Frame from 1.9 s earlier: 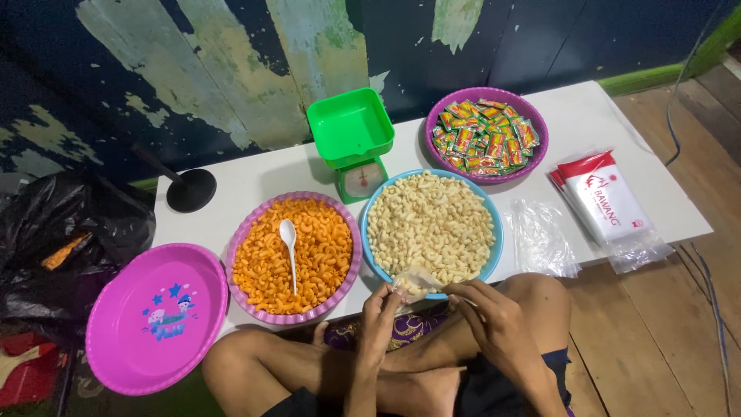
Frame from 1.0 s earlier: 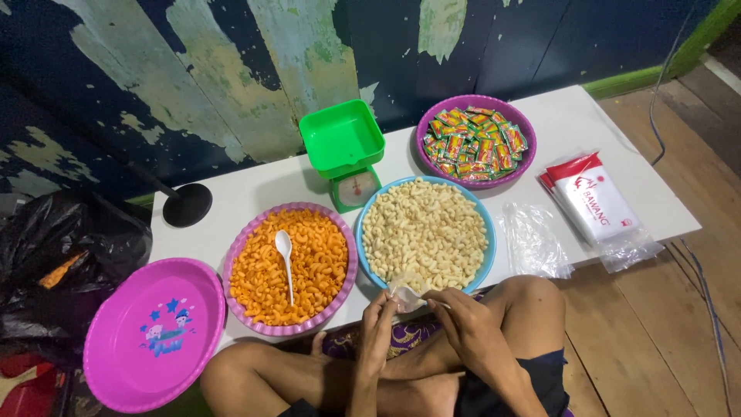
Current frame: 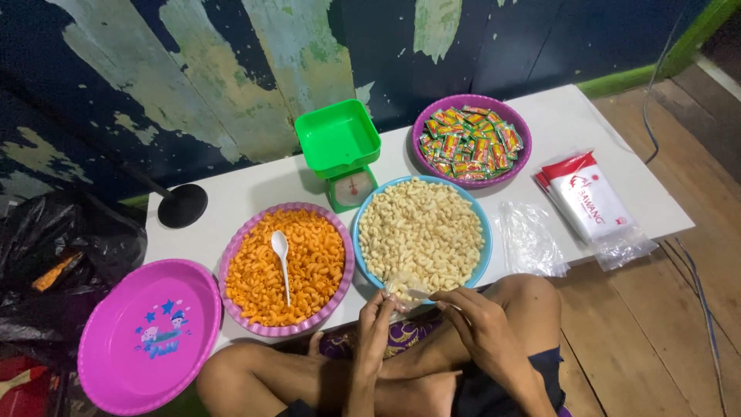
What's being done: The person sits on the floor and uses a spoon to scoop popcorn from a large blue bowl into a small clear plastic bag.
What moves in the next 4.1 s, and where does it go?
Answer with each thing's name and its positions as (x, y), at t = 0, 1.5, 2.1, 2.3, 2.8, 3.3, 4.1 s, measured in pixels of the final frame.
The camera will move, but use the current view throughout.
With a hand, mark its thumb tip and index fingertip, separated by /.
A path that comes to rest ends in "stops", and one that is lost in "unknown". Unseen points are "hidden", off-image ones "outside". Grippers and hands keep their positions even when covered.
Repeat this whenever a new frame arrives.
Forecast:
white plastic spoon: (433, 299) (466, 244) (478, 242) (472, 245) (467, 263) (430, 284) (428, 291)
right hand: (443, 312)/(436, 300) (476, 243)/(465, 245) (502, 245)/(489, 241) (498, 246)/(482, 244) (502, 257)/(482, 257) (451, 279)/(440, 282) (440, 310)/(428, 297)

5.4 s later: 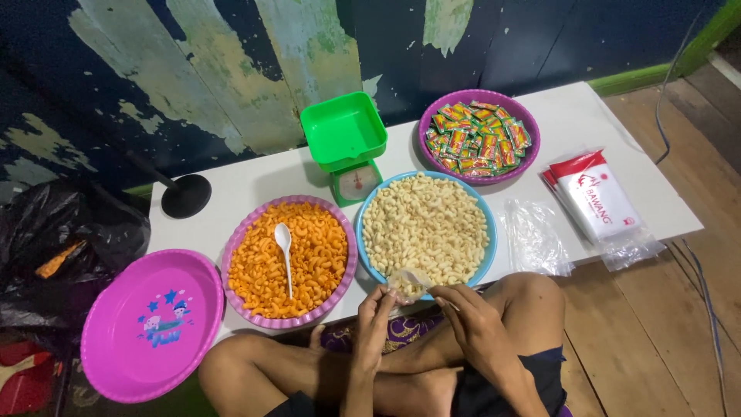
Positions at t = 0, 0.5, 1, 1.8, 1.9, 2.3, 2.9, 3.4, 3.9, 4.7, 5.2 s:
white plastic spoon: (431, 294) (437, 290) (435, 294) (492, 236) (488, 234) (471, 241) stops
right hand: (441, 304)/(432, 292) (446, 307)/(438, 294) (446, 307)/(439, 296) (506, 241)/(502, 233) (499, 236)/(492, 230) (487, 241)/(472, 240) (496, 241)/(480, 239) (498, 240)/(483, 238) (502, 242)/(487, 240) (492, 238)/(483, 238) (490, 239)/(479, 240)

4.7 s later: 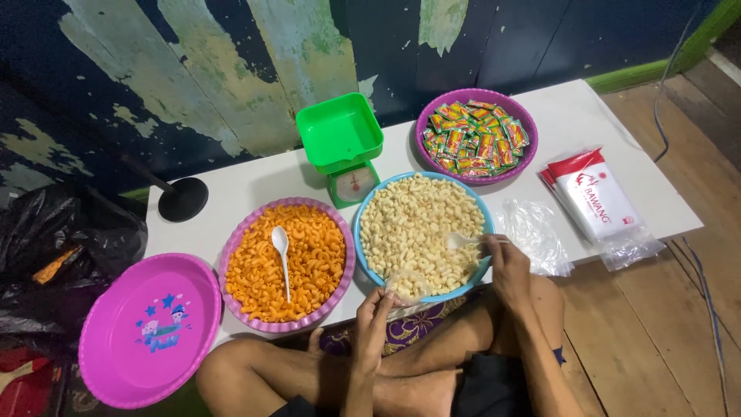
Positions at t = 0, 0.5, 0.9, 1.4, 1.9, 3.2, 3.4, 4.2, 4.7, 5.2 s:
white plastic spoon: (475, 241) (472, 241) (462, 243) (476, 246) (479, 244) (433, 279) (432, 298) (428, 292) stops
right hand: (491, 240)/(482, 239) (490, 240)/(478, 241) (476, 243)/(463, 246) (499, 243)/(484, 244) (503, 243)/(489, 242) (457, 293)/(444, 286) (446, 304)/(442, 300) (442, 304)/(432, 293) (436, 302)/(426, 291) (442, 311)/(427, 295)

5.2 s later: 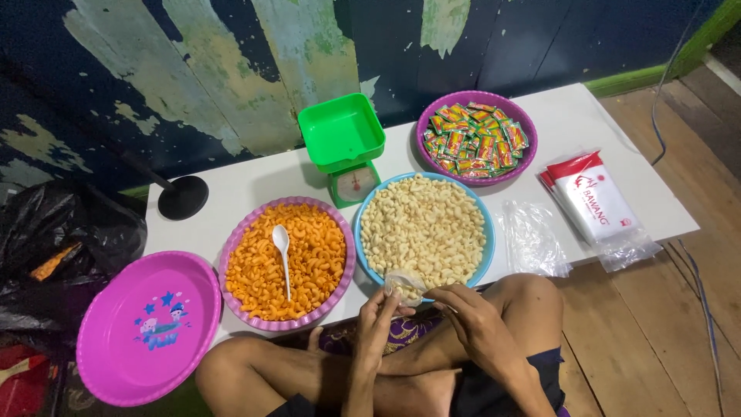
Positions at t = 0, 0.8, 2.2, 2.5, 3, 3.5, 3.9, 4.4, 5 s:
white plastic spoon: (424, 291) (429, 294) (473, 240) (478, 240) (479, 240) (480, 241) (469, 258) (439, 279) (426, 289)
right hand: (442, 311)/(428, 294) (448, 313)/(435, 299) (486, 237)/(473, 237) (501, 240)/(486, 237) (500, 241)/(486, 239) (504, 243)/(490, 240) (506, 255)/(487, 255) (461, 294)/(446, 281) (441, 302)/(430, 292)

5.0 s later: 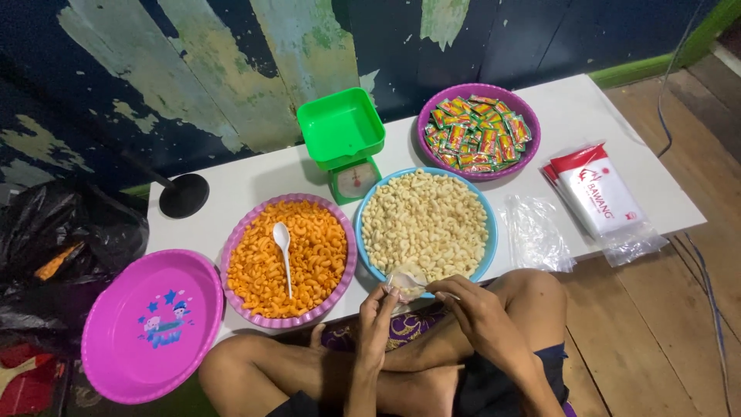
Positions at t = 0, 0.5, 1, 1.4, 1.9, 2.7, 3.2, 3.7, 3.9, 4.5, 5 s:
white plastic spoon: (427, 287) (431, 287) (427, 283) (428, 287) (429, 282) (494, 257) (474, 250) (477, 247) stops
left hand: (396, 292)/(407, 287) (394, 292)/(404, 289) (397, 292)/(406, 293) (398, 291)/(409, 286) (397, 292)/(409, 293) (392, 290)/(402, 288) (389, 290)/(395, 300) (391, 291)/(401, 294) (390, 289)/(398, 300) (389, 292)/(400, 294) (390, 291)/(399, 301)
right hand: (443, 301)/(431, 290) (447, 296)/(436, 288) (442, 300)/(429, 288) (441, 298)/(431, 291) (446, 299)/(433, 286) (518, 258)/(508, 260) (484, 245)/(473, 247) (498, 246)/(484, 245) (498, 247)/(483, 246) (505, 247)/(489, 244) (505, 247)/(489, 245)

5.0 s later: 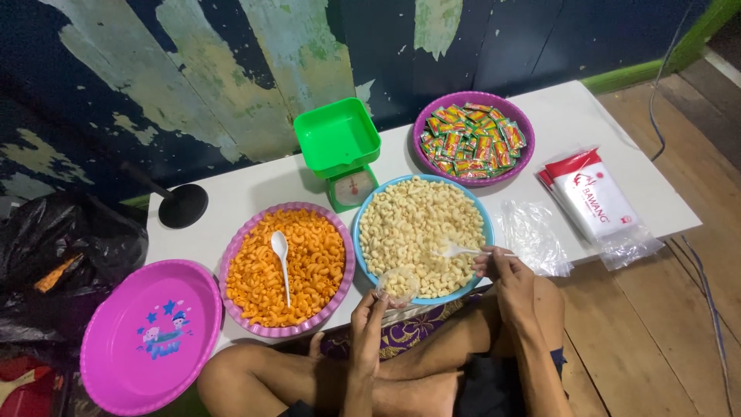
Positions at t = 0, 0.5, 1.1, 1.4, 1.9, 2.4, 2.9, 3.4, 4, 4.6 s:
white plastic spoon: (476, 251) (476, 253) (476, 255) (469, 257) (464, 262) (441, 275) (428, 296) (432, 290) (429, 295) (419, 286)
right hand: (498, 251)/(483, 250) (499, 254)/(484, 253) (499, 256)/(484, 253) (495, 258)/(481, 255) (495, 262)/(478, 260) (462, 284)/(450, 279) (444, 308)/(435, 299) (450, 306)/(438, 294) (441, 307)/(429, 295) (428, 294)/(427, 288)

